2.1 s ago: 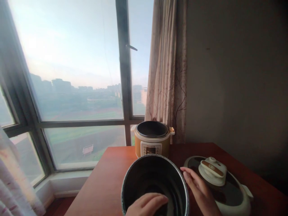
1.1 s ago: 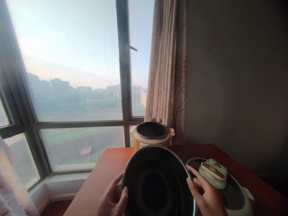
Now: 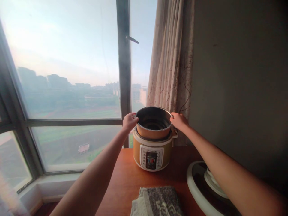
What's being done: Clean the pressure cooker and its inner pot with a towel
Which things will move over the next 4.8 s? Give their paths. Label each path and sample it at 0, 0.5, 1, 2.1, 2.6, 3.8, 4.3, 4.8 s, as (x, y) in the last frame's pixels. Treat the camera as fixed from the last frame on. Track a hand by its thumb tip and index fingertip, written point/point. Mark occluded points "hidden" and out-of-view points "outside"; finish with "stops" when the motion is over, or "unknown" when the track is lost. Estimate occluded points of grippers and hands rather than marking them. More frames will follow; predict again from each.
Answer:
black inner pot: (154, 122) (153, 128) (153, 131) (152, 140) (153, 141) (153, 141) (153, 141) hidden
gold and white pressure cooker body: (153, 151) (153, 151) (153, 151) (153, 172) stops
white and brown pressure cooker lid: (214, 189) (214, 189) (214, 189) (214, 189) (214, 189) (230, 165) (159, 136) (153, 139)
left hand: (137, 119)/(136, 114) (137, 128)/(137, 124) (137, 130)/(138, 127) (134, 137)/(133, 134) (123, 157)/(125, 150) (128, 183)/(130, 177) (129, 183)/(132, 179) (128, 182)/(132, 181)
right hand: (172, 118)/(171, 118) (167, 128)/(169, 126) (167, 132)/(169, 130) (175, 138)/(172, 140) (199, 153)/(194, 151) (220, 137)/(219, 135) (157, 118)/(158, 118) (146, 125)/(148, 124)

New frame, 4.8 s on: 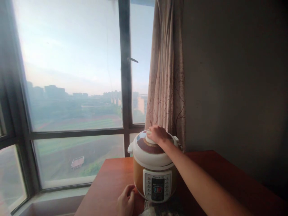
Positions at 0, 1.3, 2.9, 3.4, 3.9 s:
gold and white pressure cooker body: (155, 181) (155, 181) (155, 181) (157, 179) (167, 176)
white and brown pressure cooker lid: (155, 146) (155, 148) (155, 146) (156, 146) (166, 144)
left hand: (133, 189)/(137, 189) (134, 192)/(137, 191) (127, 146)/(133, 150) (131, 146)/(137, 150) (141, 145)/(146, 149)
right hand: (148, 133)/(150, 132) (150, 134)/(152, 133) (182, 156)/(178, 156) (181, 152)/(176, 151) (191, 149)/(187, 149)

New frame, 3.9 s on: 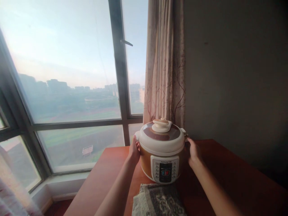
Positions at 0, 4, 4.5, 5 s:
gold and white pressure cooker body: (162, 164) (197, 167) stops
white and brown pressure cooker lid: (162, 134) (196, 137) stops
gray patterned towel: (158, 201) (153, 215) (169, 215) (170, 212)
right hand: (187, 138)/(184, 139) outside/(144, 200) (190, 191)/(184, 183) outside/(140, 210)

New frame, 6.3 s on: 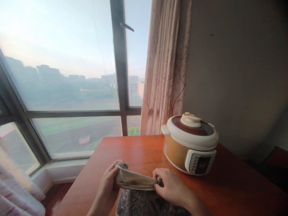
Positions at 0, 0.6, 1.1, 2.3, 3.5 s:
gray patterned towel: (146, 193) (150, 182) (141, 187) (139, 181) (129, 172)
left hand: (124, 164)/(123, 165) (134, 169)/(135, 176) (114, 152)/(117, 153) (124, 143)/(126, 141) (115, 136)/(118, 135)
right hand: (157, 184)/(155, 183) (152, 133)/(147, 131) (153, 182)/(152, 183) (144, 193)/(141, 184) (137, 169)/(127, 179)

